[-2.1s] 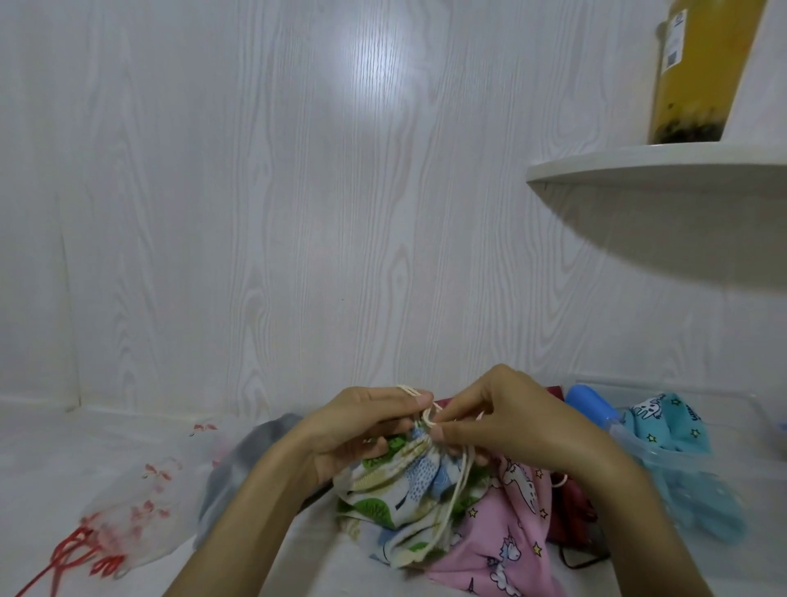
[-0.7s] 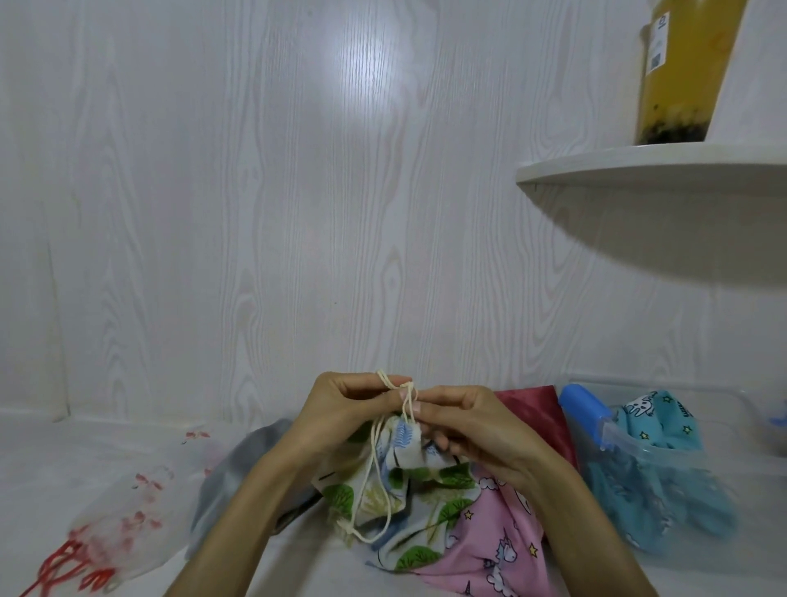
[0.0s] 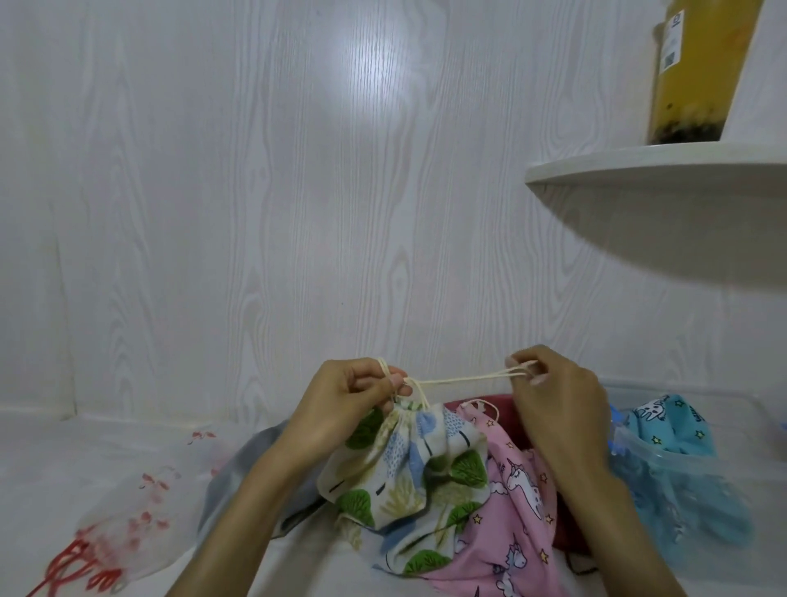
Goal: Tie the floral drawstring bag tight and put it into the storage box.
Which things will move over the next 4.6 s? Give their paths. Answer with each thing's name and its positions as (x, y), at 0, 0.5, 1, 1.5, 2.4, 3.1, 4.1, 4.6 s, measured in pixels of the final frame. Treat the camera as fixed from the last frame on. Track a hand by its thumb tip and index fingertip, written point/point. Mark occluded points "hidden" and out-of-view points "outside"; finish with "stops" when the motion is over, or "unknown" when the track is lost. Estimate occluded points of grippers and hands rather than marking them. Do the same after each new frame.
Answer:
floral leaf-print drawstring bag: (408, 486) (409, 496) (411, 468) (408, 476) (396, 491) (419, 526) (406, 505) (402, 508)
left hand: (398, 376)/(408, 382) (408, 387)/(420, 392) (371, 354)/(383, 352) (362, 355)/(372, 362) (377, 374)/(393, 391) (458, 441)/(465, 481) (417, 407)/(427, 436) (414, 424)/(415, 415)
right hand: (513, 360)/(508, 358) (427, 414)/(408, 406) (471, 388)/(478, 402) (451, 383)/(446, 411) (444, 455)/(441, 481) (435, 357)/(405, 358) (432, 415)/(423, 406) (412, 447)/(413, 459)

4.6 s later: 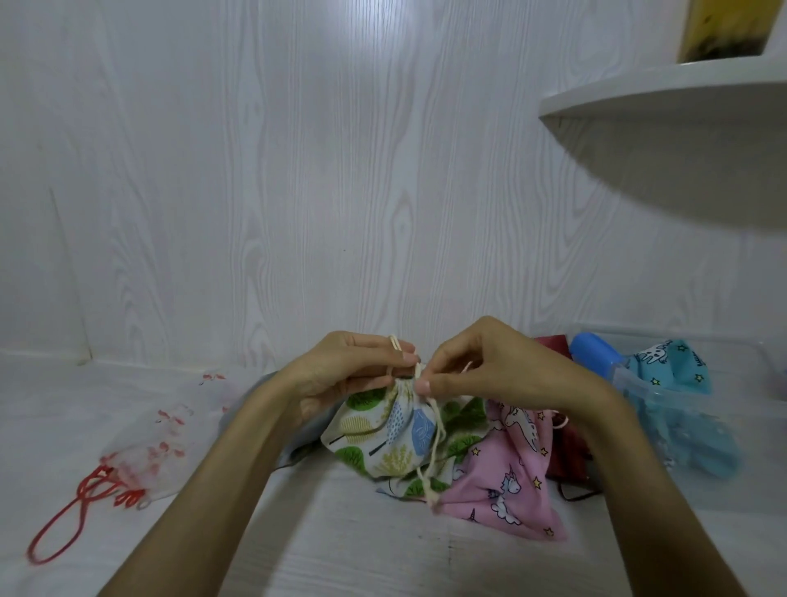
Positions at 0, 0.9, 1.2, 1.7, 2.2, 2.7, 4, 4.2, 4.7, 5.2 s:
floral leaf-print drawstring bag: (403, 437) (407, 436) (406, 435) (411, 419) (414, 439) (434, 341) (607, 239) (743, 240) (731, 436) (747, 441)
left hand: (415, 362)/(417, 354) (417, 347)/(408, 342) (415, 351)/(406, 341) (389, 338)/(382, 335) (418, 415)/(423, 341) (422, 250)/(425, 217) (568, 246)/(555, 237) (699, 257)/(667, 247) (645, 384)/(621, 385) (656, 361)/(649, 362)
right hand: (413, 381)/(414, 393) (416, 366)/(409, 371) (416, 356)/(404, 359) (457, 348)/(455, 349) (444, 366)/(437, 363) (446, 406)/(439, 374) (629, 290)/(631, 259) outside (679, 380)/(664, 383) (700, 350)/(689, 355)

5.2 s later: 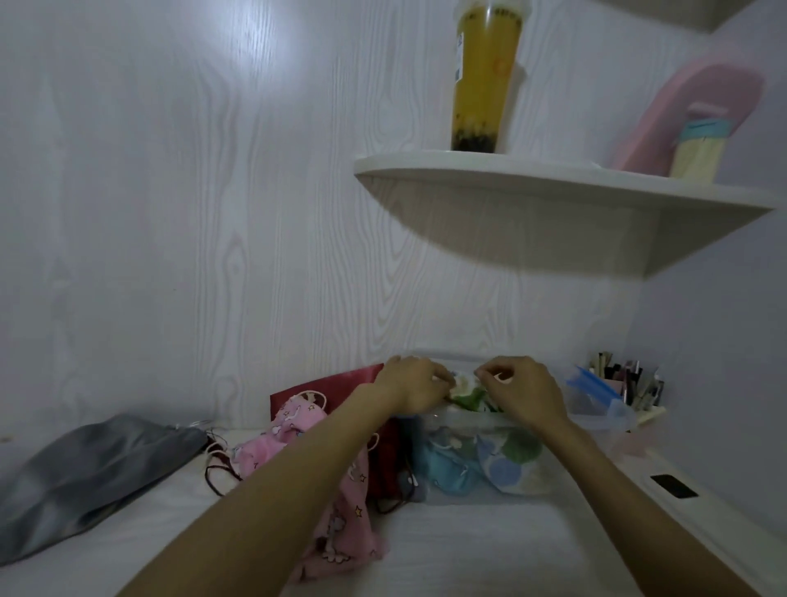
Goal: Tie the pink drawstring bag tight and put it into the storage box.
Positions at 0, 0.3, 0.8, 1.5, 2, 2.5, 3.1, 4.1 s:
floral leaf-print drawstring bag: (498, 441) (524, 432) stops
larger pink unicorn drawstring bag: (330, 499) (330, 499) (313, 489) (305, 485) (282, 410) (216, 446) (185, 493) (188, 485)
left hand: (448, 381)/(451, 381) (352, 414)/(365, 396) (303, 511)/(302, 471) (258, 459)/(250, 478) (214, 340)/(222, 340) (156, 449)/(154, 451) (80, 508)/(89, 543) (144, 538)/(143, 584)
right hand: (479, 369)/(474, 373) (439, 373)/(436, 373) (434, 411)/(425, 409) (320, 408)/(345, 392) (314, 345)/(305, 349) (280, 453)/(261, 442) (238, 533)/(266, 565) (201, 519)/(231, 529)

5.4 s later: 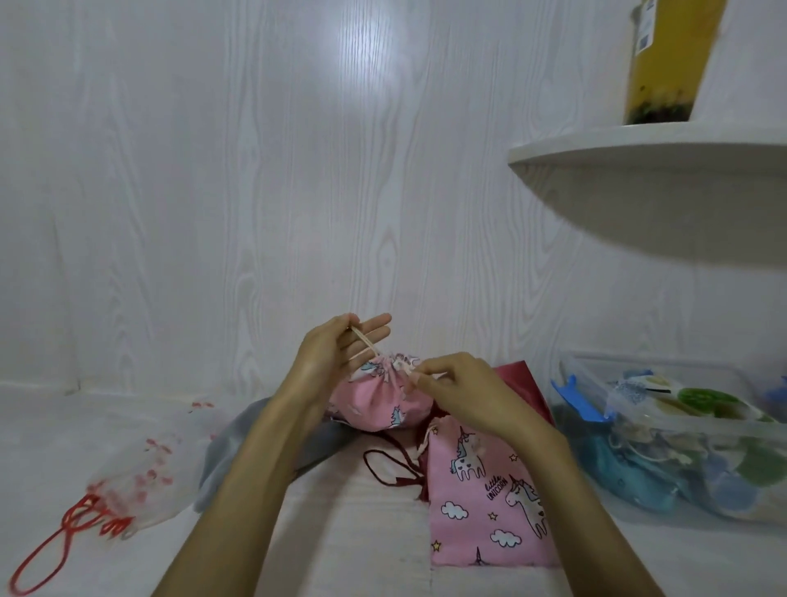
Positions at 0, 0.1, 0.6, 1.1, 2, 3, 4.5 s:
larger pink unicorn drawstring bag: (379, 394) (379, 394) (382, 441) (409, 453) (388, 417) (383, 428) (403, 387)
left hand: (351, 314)/(360, 323) (349, 314)/(356, 324) (406, 381)/(423, 397) (446, 407)/(443, 441) (405, 388)/(410, 380) (413, 384)/(411, 370) (395, 330)/(410, 342)
right hand: (409, 371)/(402, 395) (410, 376)/(403, 400) (419, 415)/(423, 445) (447, 347)/(424, 323) (434, 375)/(420, 361) (402, 386)/(392, 395) (485, 309)/(482, 330)

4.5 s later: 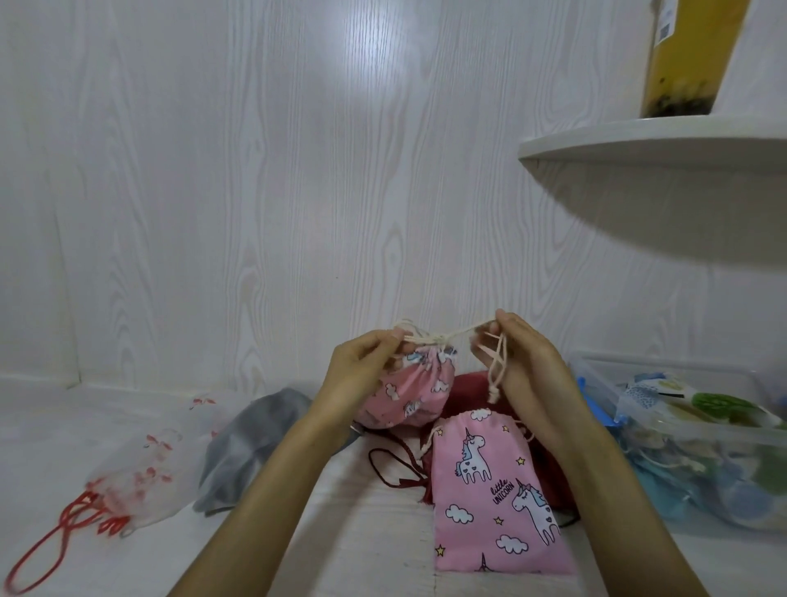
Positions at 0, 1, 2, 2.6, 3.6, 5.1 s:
larger pink unicorn drawstring bag: (408, 388) (398, 439) (396, 441) (401, 432) (397, 425) (388, 455)
left hand: (401, 329)/(416, 341) (412, 372)/(429, 385) (426, 386)/(427, 423) (422, 389)/(432, 393) (410, 383)/(412, 371) (378, 419)/(363, 434)
right hand: (494, 309)/(491, 330) (463, 353)/(465, 371) (436, 417)/(424, 410) (464, 388)/(464, 392) (418, 397)/(417, 402) (429, 424)/(421, 427)

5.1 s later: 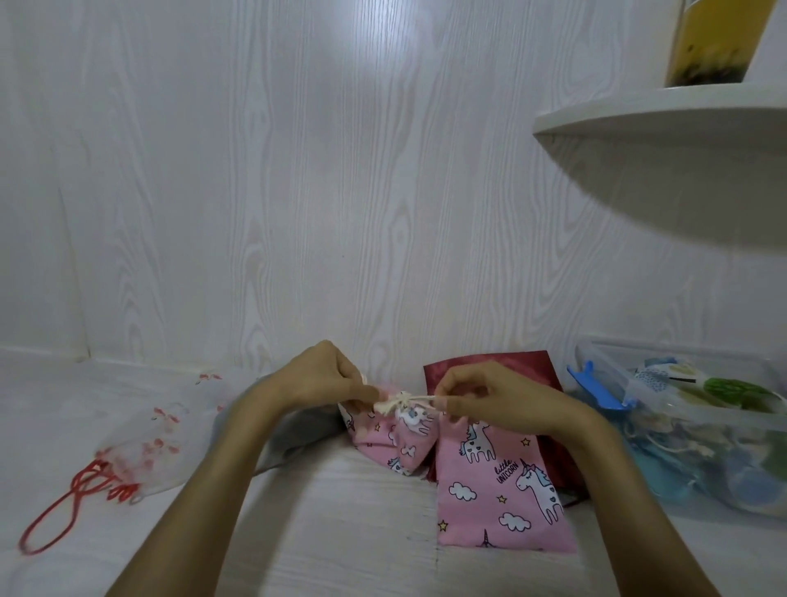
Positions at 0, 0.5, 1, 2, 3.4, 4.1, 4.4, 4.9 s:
larger pink unicorn drawstring bag: (393, 431) (382, 423) (409, 372) (716, 393) (707, 399) stops
smaller pink unicorn drawstring bag: (497, 482) (497, 482) (497, 482) (497, 482) (484, 450) (394, 463) (396, 463) (388, 469)
left hand: (384, 397)/(368, 410) (354, 445)/(357, 383) (389, 353)/(385, 354) (675, 365)/(685, 360) (437, 387)/(432, 387) (339, 513)/(348, 483) (341, 513)/(342, 510) (319, 506)/(319, 513)
right hand: (434, 402)/(426, 405) (380, 440)/(401, 376) (423, 349)/(422, 355) (739, 369)/(702, 371) (476, 379)/(472, 374) (448, 521)/(429, 464) (446, 521)/(450, 505) (440, 533)/(448, 521)

